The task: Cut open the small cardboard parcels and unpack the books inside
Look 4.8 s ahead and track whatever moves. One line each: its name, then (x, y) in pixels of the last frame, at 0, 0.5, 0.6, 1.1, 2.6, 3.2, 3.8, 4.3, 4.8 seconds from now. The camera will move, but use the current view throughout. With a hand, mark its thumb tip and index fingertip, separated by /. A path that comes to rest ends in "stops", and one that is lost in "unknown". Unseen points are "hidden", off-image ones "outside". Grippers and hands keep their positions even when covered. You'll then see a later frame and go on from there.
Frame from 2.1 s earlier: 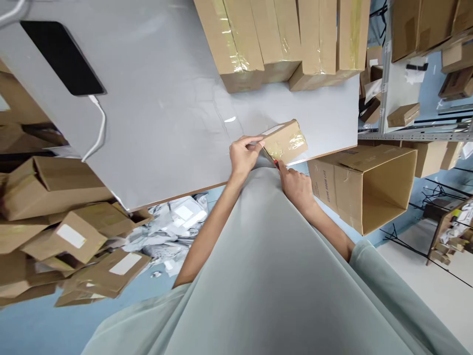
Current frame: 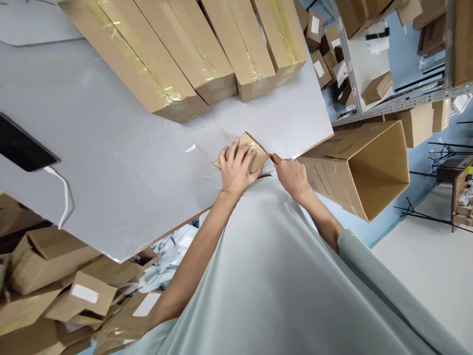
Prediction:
small taped cardboard box: (245, 154) (246, 149) (254, 143) (234, 166) (233, 166) (234, 166) (251, 164) (240, 165) (223, 159)
red and black utility knife: (273, 159) (294, 150) (296, 146) (256, 163) (224, 172) (253, 157) (284, 157) (277, 159) (302, 151)
left hand: (262, 166)/(258, 152) (268, 159)/(259, 132) (263, 160)/(249, 125) (227, 188)/(200, 163) (225, 192)/(204, 164) (224, 191)/(203, 166) (241, 184)/(223, 157) (264, 174)/(262, 145) (236, 178)/(207, 142)
right hand: (276, 164)/(275, 157) (295, 154)/(295, 144) (296, 150)/(296, 140) (258, 167)/(251, 157) (232, 175)/(223, 174) (263, 155)/(257, 156) (295, 155)/(286, 155) (287, 159)/(278, 157) (300, 153)/(296, 147)

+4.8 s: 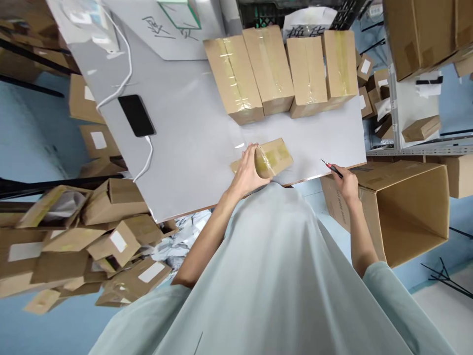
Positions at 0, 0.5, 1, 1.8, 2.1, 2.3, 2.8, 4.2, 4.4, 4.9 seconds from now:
small taped cardboard box: (266, 160) (253, 164) (251, 162) (252, 164) (252, 165) (253, 169) (256, 170) (267, 152) (267, 157) (266, 158)
red and black utility knife: (333, 170) (270, 177) (249, 178) (242, 177) (242, 179) (245, 186) (249, 187) (287, 152) (289, 156) (303, 176)
left hand: (271, 178)/(259, 144) (234, 165)/(234, 155) (231, 161)/(234, 157) (231, 162)/(231, 164) (230, 164)/(230, 166) (231, 169)/(230, 170) (238, 166)/(233, 167) (285, 164)/(287, 150) (285, 168)/(289, 155) (284, 171)/(287, 158)
right hand: (332, 171)/(328, 165) (267, 182)/(264, 172) (246, 183)/(246, 171) (242, 187)/(247, 174) (242, 191)/(247, 181) (246, 198)/(251, 189) (247, 197)/(252, 189) (289, 157)/(289, 146) (291, 162)/(292, 150) (302, 182)/(306, 173)

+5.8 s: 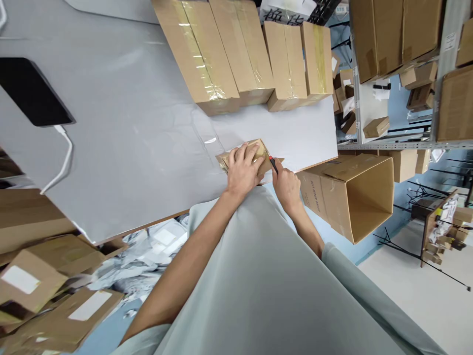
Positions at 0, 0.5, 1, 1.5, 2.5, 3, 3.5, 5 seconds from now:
small taped cardboard box: (246, 158) (243, 160) (247, 163) (227, 167) (226, 164) (224, 163) (227, 169) (122, 107)
red and black utility knife: (273, 164) (285, 150) (283, 163) stops
small illustrated book: hidden hidden hidden hidden hidden (229, 170) (235, 172) (171, 178)
translucent plastic wrapper: hidden hidden hidden hidden (230, 170) (230, 170) (235, 171) (171, 178)
left hand: (262, 173)/(266, 160) (256, 174)/(255, 161) (251, 183)/(235, 151) (215, 189)/(198, 182) (220, 196)/(201, 180) (219, 187)/(200, 176) (219, 182)/(216, 169) (190, 184)/(182, 171)
right hand: (273, 169)/(274, 159) (287, 158)/(290, 152) (279, 145)/(271, 149) (258, 170)/(254, 152) (247, 143)/(245, 136) (257, 162)/(249, 143) (263, 163)/(253, 157) (262, 160)/(265, 146)

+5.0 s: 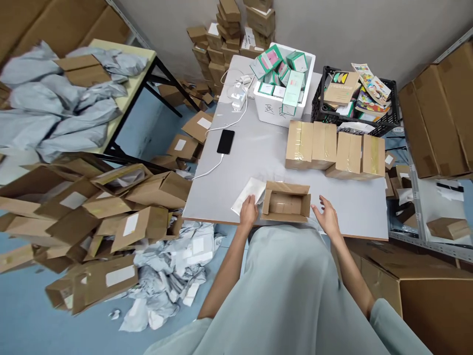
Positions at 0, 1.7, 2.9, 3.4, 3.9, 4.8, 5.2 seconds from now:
small illustrated book: (248, 196) (252, 201) (276, 206) (273, 206) (273, 206) (278, 207) (279, 206)
translucent plastic wrapper: (248, 196) (253, 201) (295, 209) (299, 206) (299, 206) (305, 205) (306, 209)
left hand: (256, 204)/(256, 194) (237, 193)/(240, 193) (269, 210)/(268, 208) (276, 211)/(273, 203) (286, 212)/(280, 204) (271, 211)/(270, 203) (289, 215)/(286, 206)
right hand: (313, 204)/(317, 195) (269, 202)/(271, 203) (310, 201)/(311, 206) (301, 203)/(301, 201) (293, 209)/(291, 208) (318, 202)/(315, 195) (295, 211)/(292, 209)

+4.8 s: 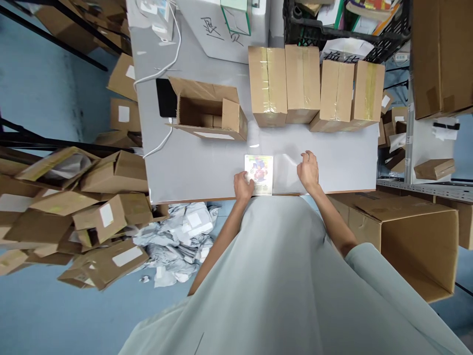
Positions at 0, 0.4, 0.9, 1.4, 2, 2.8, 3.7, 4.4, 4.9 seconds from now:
small illustrated book: (259, 175) (259, 174) (265, 167) (262, 170) (259, 170) (258, 170) (258, 180) stops
translucent plastic wrapper: (287, 170) (290, 173) (278, 174) (290, 171) (296, 176) (281, 171) (267, 165) (214, 144) (174, 129)
left hand: (251, 181)/(248, 172) (271, 182)/(268, 173) (265, 181)/(260, 167) (250, 182)/(245, 174) (270, 180)/(268, 164) (248, 174)/(248, 174) (243, 157)/(238, 152) (209, 171)/(198, 155) (161, 121)/(168, 129)
right hand: (302, 164)/(298, 157) (278, 177)/(275, 175) (276, 176)/(277, 176) (305, 171)/(302, 166) (281, 178)/(279, 178) (282, 169)/(290, 168) (281, 165)/(286, 165) (210, 156)/(214, 151) (181, 155)/(176, 131)

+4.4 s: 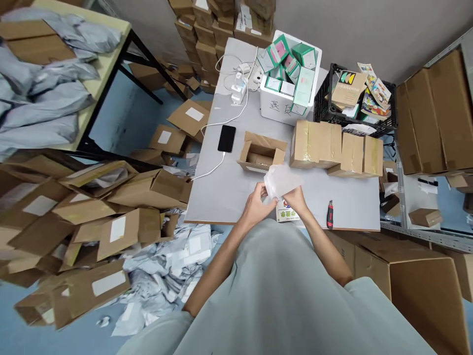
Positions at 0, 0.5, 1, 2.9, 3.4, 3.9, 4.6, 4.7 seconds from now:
small illustrated book: (287, 208) (287, 208) (287, 208) (289, 197) (293, 184) (288, 187) (286, 183) (289, 182)
translucent plastic wrapper: (282, 181) (260, 170) (262, 149) (261, 157) stops
left hand: (276, 200)/(270, 188) (257, 165)/(255, 169) (256, 154)/(252, 150) (278, 181)/(287, 192) (287, 192)/(284, 192) (282, 194)/(279, 193) (283, 194)/(285, 193) (284, 197)/(288, 191)
right hand: (278, 189)/(278, 186) (258, 187)/(261, 171) (263, 148)/(263, 144) (305, 204)/(301, 204) (307, 196)/(307, 189) (298, 193)/(302, 191) (293, 193)/(298, 185) (288, 196)/(291, 188)

